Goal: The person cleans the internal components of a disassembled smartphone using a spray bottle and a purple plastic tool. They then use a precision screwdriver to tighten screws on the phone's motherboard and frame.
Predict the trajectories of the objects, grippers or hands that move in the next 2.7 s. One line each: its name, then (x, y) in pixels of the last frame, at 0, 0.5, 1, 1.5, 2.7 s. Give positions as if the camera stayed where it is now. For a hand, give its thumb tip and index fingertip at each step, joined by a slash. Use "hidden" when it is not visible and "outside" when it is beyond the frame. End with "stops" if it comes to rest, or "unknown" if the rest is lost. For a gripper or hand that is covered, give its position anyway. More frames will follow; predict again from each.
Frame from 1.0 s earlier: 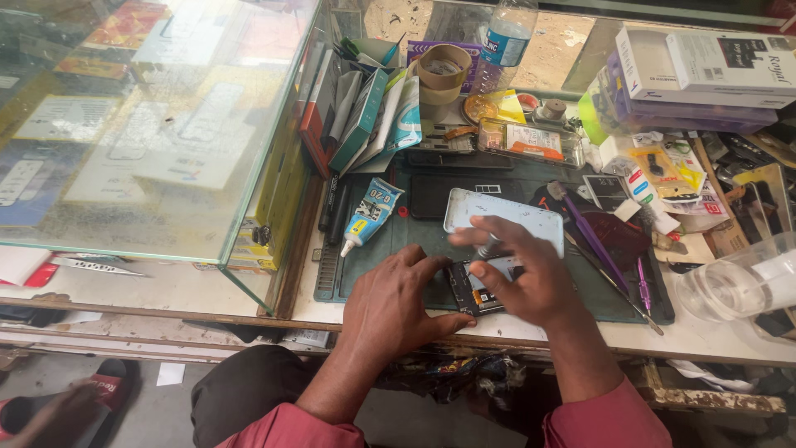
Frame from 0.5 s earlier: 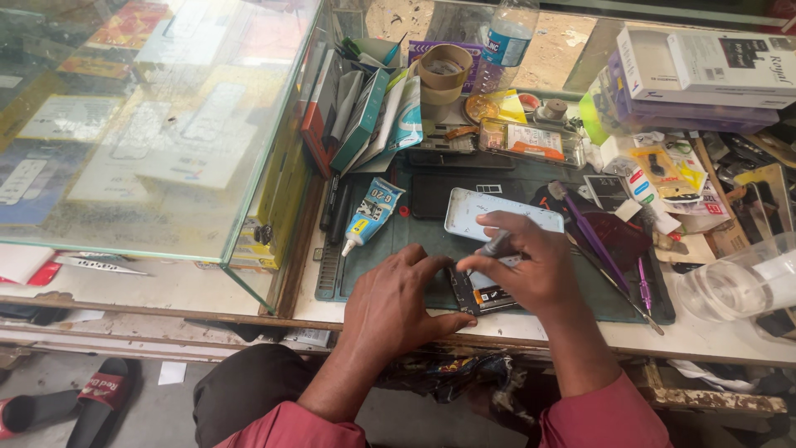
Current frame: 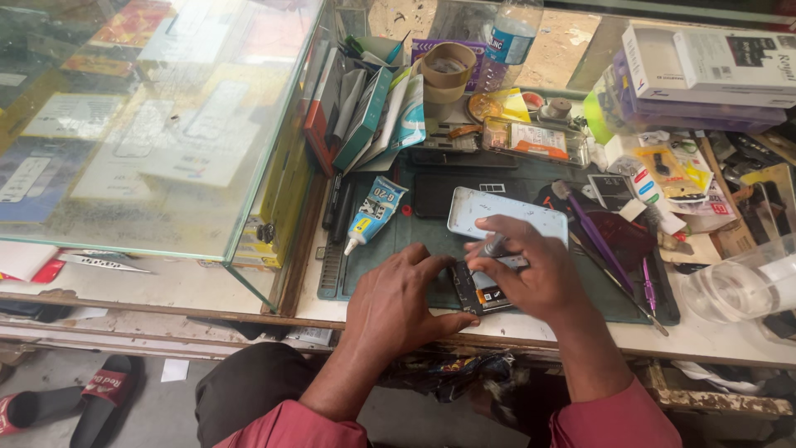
small grey precision screwdriver: (489, 246) (490, 240) (581, 222) hidden hidden
light blue phone back cover: (507, 218) (507, 218) (507, 218) (507, 218) (514, 240)
right hand: (472, 267)/(480, 219) (472, 265)/(481, 214) (562, 228)/(604, 175) (579, 272)/(583, 238) (544, 245)/(526, 212)

